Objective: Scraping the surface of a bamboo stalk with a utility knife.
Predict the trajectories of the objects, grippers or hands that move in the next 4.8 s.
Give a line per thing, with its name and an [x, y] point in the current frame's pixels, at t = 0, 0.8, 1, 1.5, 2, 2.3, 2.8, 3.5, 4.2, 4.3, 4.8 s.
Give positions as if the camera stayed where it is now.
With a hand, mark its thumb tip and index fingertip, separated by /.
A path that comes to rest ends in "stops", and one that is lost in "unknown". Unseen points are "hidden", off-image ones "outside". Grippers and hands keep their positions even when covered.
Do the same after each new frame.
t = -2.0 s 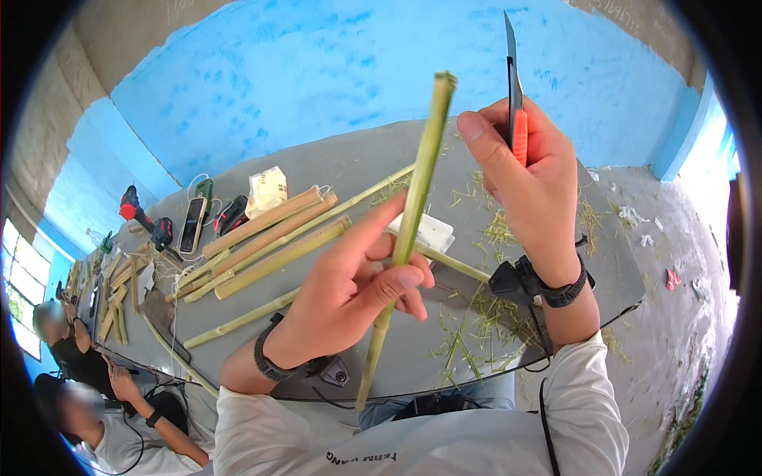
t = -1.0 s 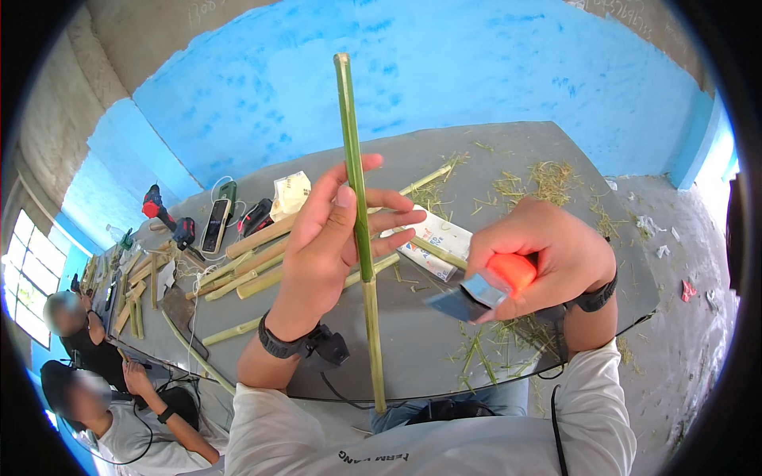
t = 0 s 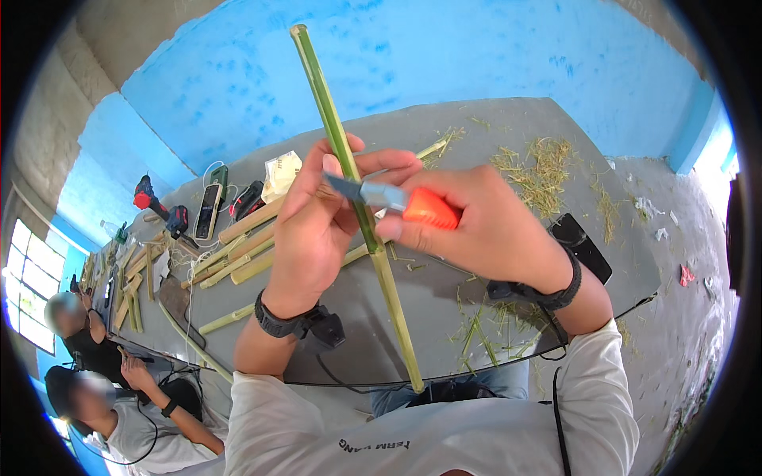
partly scraped green bamboo stalk: [362, 212] [338, 205] [330, 193] [375, 219] [369, 207] [393, 231] [382, 220] [390, 236] [388, 235] [386, 236] [417, 254]
orange-handled utility knife: [417, 205] [457, 166] [467, 162] [460, 187] [450, 170] [560, 84] [466, 171] [479, 171] [499, 131] [493, 139] [516, 95]
left hand: [326, 156]/[362, 139] [319, 162]/[368, 178] [303, 194]/[357, 236] [386, 222]/[402, 242] [375, 210]/[387, 242] [400, 235]/[413, 266] [390, 218]/[403, 246] [402, 238]/[413, 261] [399, 239]/[411, 260] [399, 237]/[410, 256] [426, 263]/[423, 270]
right hand: [390, 232]/[413, 213] [419, 189]/[469, 182] [422, 194]/[475, 185] [418, 216]/[481, 199] [402, 194]/[478, 184] [524, 65]/[564, 115] [431, 193]/[494, 177] [442, 196]/[509, 177] [457, 133]/[516, 155] [450, 149]/[513, 162] [475, 105]/[530, 130]

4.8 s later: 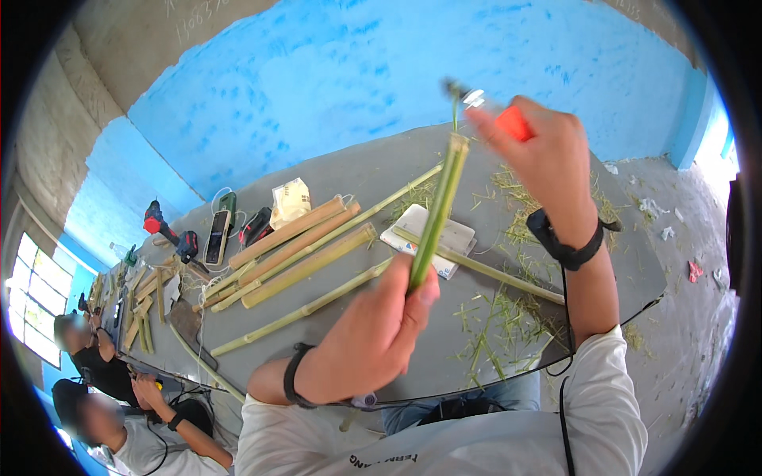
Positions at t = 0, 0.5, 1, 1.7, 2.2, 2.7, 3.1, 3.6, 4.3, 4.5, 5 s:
partly scraped green bamboo stalk: [417, 276] [399, 250] [405, 250] [404, 258] [421, 268] [403, 256] [433, 279] [404, 254] [417, 254] [412, 254] [387, 258]
orange-handled utility knife: [504, 118] [479, 185] [477, 188] [488, 187] [532, 107] [476, 194] [532, 104] [479, 194] [527, 115] [509, 132] [465, 191]
left hand: [426, 284]/[423, 291] [404, 251]/[418, 261] [397, 253]/[437, 251] [393, 254]/[436, 259] [401, 261]/[445, 277] [397, 256]/[428, 263] [427, 284]/[449, 283] [404, 260]/[428, 256] [421, 259]/[439, 257] [421, 258]/[431, 244] [383, 232]/[421, 265]
right hand: [465, 131]/[520, 149] [437, 205]/[503, 198] [435, 210]/[502, 192] [447, 213]/[517, 196] [480, 100]/[532, 137] [434, 222]/[504, 207] [486, 104]/[537, 139] [436, 220]/[508, 206] [487, 103]/[538, 147] [468, 129]/[521, 162] [421, 216]/[484, 207]

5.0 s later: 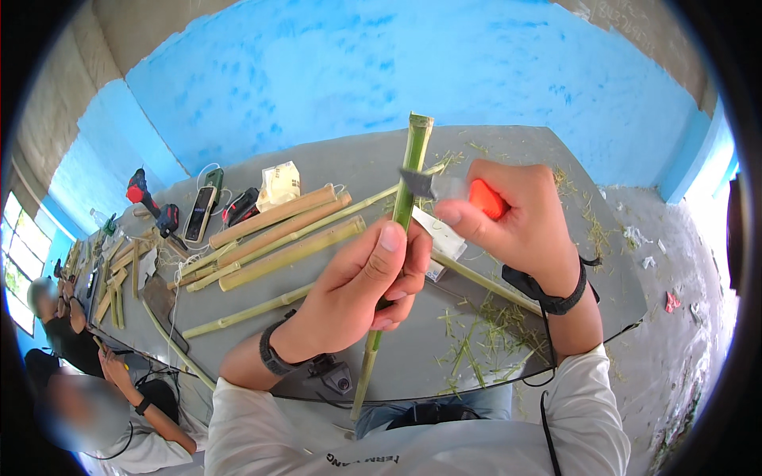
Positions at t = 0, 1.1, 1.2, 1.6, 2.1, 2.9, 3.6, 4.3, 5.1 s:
partly scraped green bamboo stalk: [393, 256] [399, 268] [393, 268] [382, 263] [400, 273] [398, 274] [393, 269] [385, 259] [386, 274]
orange-handled utility knife: [477, 195] [482, 213] [477, 209] [473, 198] [502, 187] [513, 182] [475, 174] [468, 202] [473, 208]
left hand: [394, 228]/[425, 266] [407, 241]/[423, 285] [400, 237]/[417, 284] [394, 230]/[405, 281] [413, 246]/[428, 275] [417, 252]/[426, 274] [416, 244]/[423, 259] [415, 243]/[418, 243] [407, 244]/[421, 259]
right hand: [431, 215]/[493, 214] [438, 234]/[507, 220] [435, 238]/[504, 218] [432, 208]/[502, 200] [459, 193]/[520, 204] [488, 162]/[537, 187] [440, 174]/[500, 188] [433, 218]/[496, 212] [436, 218]/[493, 212]

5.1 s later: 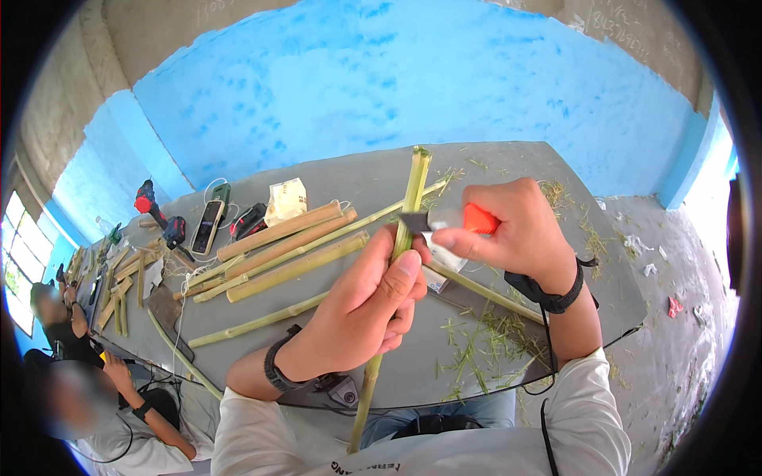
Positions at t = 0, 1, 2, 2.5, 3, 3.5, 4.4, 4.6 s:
partly scraped green bamboo stalk: [393, 280] [393, 282] [405, 270] [348, 249] [353, 257] [380, 268] [374, 262] [337, 253]
orange-handled utility knife: [472, 219] [476, 198] [494, 202] [482, 227] [510, 212] [477, 223] [510, 168] [501, 177]
left hand: [412, 251]/[425, 266] [408, 247]/[424, 274] [424, 263]/[435, 273] [396, 220]/[390, 213] [407, 235]/[384, 235] [402, 231]/[413, 261] [396, 237]/[411, 245] [324, 213]/[360, 209]
right hand: [437, 229]/[491, 223] [436, 211]/[489, 213] [479, 226]/[504, 211] [454, 251]/[487, 232] [480, 230]/[518, 225] [439, 244]/[483, 229] [477, 169]/[505, 176] [470, 178]/[493, 179]

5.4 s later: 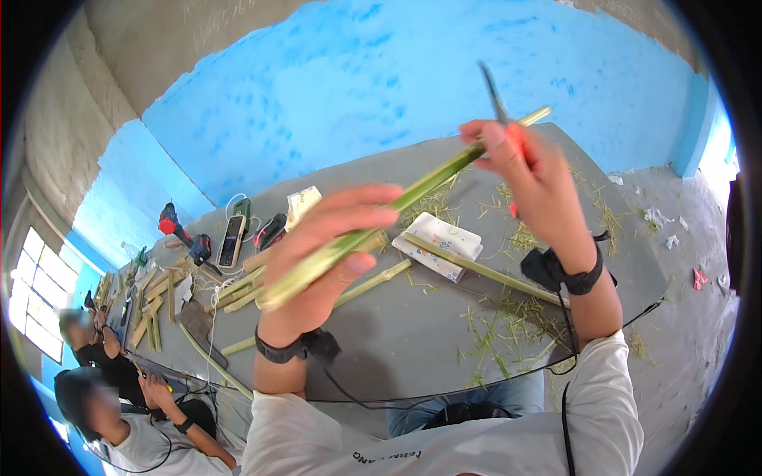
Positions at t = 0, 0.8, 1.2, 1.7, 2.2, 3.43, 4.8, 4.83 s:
partly scraped green bamboo stalk: [405, 202] [469, 206] [467, 174] [408, 124] [436, 125] [403, 114] [426, 122] [424, 120]
orange-handled utility knife: [512, 136] [536, 119] [565, 113] [473, 202] [465, 187] [457, 211] [462, 203] [459, 205]
left hand: [365, 254]/[368, 211] [420, 275]/[441, 257] [433, 265]/[439, 272] [434, 240]/[416, 245] [449, 257]/[439, 249] [429, 226]/[408, 227] [406, 223]/[392, 233] [405, 222]/[391, 232]
right hand: [484, 139]/[477, 145] [511, 117]/[524, 131] [517, 100]/[531, 118] [442, 217]/[474, 209] [438, 207]/[459, 192] [430, 223]/[470, 210] [439, 204]/[474, 199] [435, 210]/[470, 204]

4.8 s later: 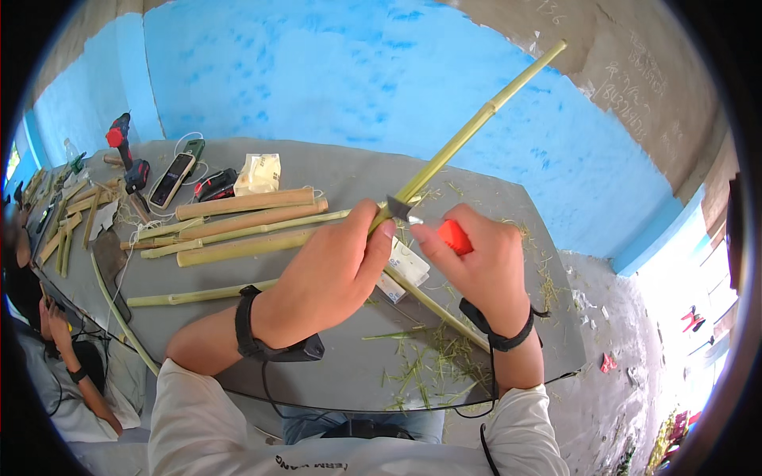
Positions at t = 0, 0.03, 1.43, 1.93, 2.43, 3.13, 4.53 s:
partly scraped green bamboo stalk: [454, 145] [453, 143] [453, 135] [453, 162] [476, 158] [454, 141] [431, 134]
orange-handled utility knife: [446, 233] [443, 234] [440, 238] [478, 208] [520, 200] [443, 230] [422, 242]
left hand: [391, 233]/[370, 238] [390, 232]/[370, 237] [416, 248]/[381, 248] [412, 246]/[368, 269] [429, 275]/[376, 278] [418, 257]/[388, 265] [416, 258]/[386, 268]
right hand: [426, 226]/[457, 234] [420, 231]/[452, 237] [404, 245]/[448, 246] [454, 198]/[485, 216] [503, 185]/[516, 209] [416, 228]/[457, 235] [386, 255]/[431, 240]

